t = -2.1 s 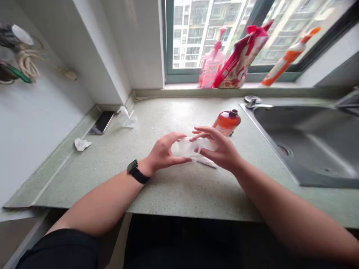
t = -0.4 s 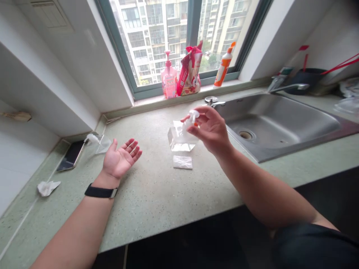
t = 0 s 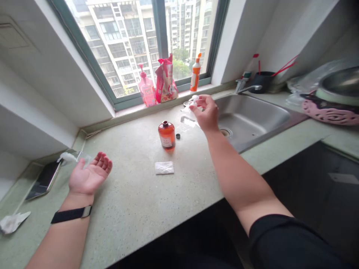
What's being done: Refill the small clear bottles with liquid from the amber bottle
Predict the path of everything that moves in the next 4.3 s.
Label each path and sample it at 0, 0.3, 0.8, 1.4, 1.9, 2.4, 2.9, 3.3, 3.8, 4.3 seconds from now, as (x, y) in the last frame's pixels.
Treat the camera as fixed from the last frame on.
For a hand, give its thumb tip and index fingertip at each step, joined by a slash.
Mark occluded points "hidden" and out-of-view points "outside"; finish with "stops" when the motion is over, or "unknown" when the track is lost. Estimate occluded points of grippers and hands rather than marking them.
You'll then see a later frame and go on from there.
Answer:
small clear square bottle: (189, 115) (187, 121) (183, 124) (176, 127) stops
small clear square bottle: (84, 159) (84, 159) (84, 159) (83, 160) (83, 162) (100, 150) (143, 158) stops
white pump cap with tube: (67, 158) (67, 158) (67, 158) (67, 158) (68, 158) (102, 158) (144, 158) (144, 161) (147, 156) (147, 155)
left hand: (82, 160)/(98, 153) (78, 160)/(94, 153) (88, 158)/(102, 154) (105, 166)/(103, 156) (86, 163)/(56, 154) (104, 157)/(86, 142) (142, 168)/(131, 151) (142, 171)/(133, 157) stops
right hand: (190, 107)/(197, 100) (186, 115)/(190, 109) (182, 119)/(186, 112) (167, 125)/(166, 115) (167, 126)/(166, 115) (164, 131)/(160, 123) (140, 166)/(143, 157) (139, 167)/(142, 161) (140, 166)/(136, 145) (142, 166)/(136, 143)

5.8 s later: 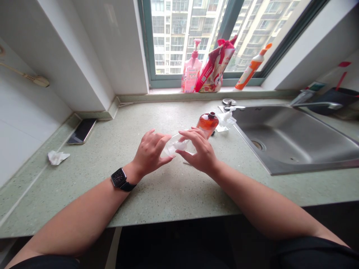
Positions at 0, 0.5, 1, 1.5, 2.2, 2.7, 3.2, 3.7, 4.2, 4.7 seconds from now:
small clear square bottle: (173, 146) (171, 147) (167, 142) stops
white pump cap with tube: (185, 145) (186, 146) (192, 137) (193, 139) (199, 134) (242, 112) (230, 136) (228, 136) stops
left hand: (174, 154)/(173, 138) (172, 155)/(173, 137) (170, 151)/(166, 132) stops
right hand: (176, 150)/(178, 133) (184, 150)/(177, 138) (192, 142)/(191, 131) (191, 144)/(189, 135) (197, 137)/(195, 127) (239, 120)/(238, 117) (230, 139)/(229, 138) (226, 139)/(226, 138) (222, 123)/(221, 118) (204, 136)/(205, 121)

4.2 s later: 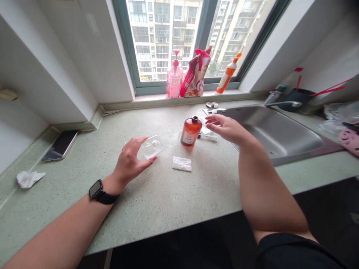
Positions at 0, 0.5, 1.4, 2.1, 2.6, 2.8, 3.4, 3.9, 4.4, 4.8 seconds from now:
small clear square bottle: (151, 148) (151, 148) (152, 147) (155, 152) stops
amber bottle: (191, 132) (189, 132) (180, 129) (172, 136) stops
left hand: (154, 157)/(149, 139) (155, 157)/(149, 138) (157, 159)/(147, 138) (161, 163)/(151, 145) stops
right hand: (205, 126)/(204, 122) (191, 140)/(190, 125) (179, 141)/(185, 121) (179, 141)/(175, 126) (181, 140)/(174, 125) (181, 139)/(174, 125) stops

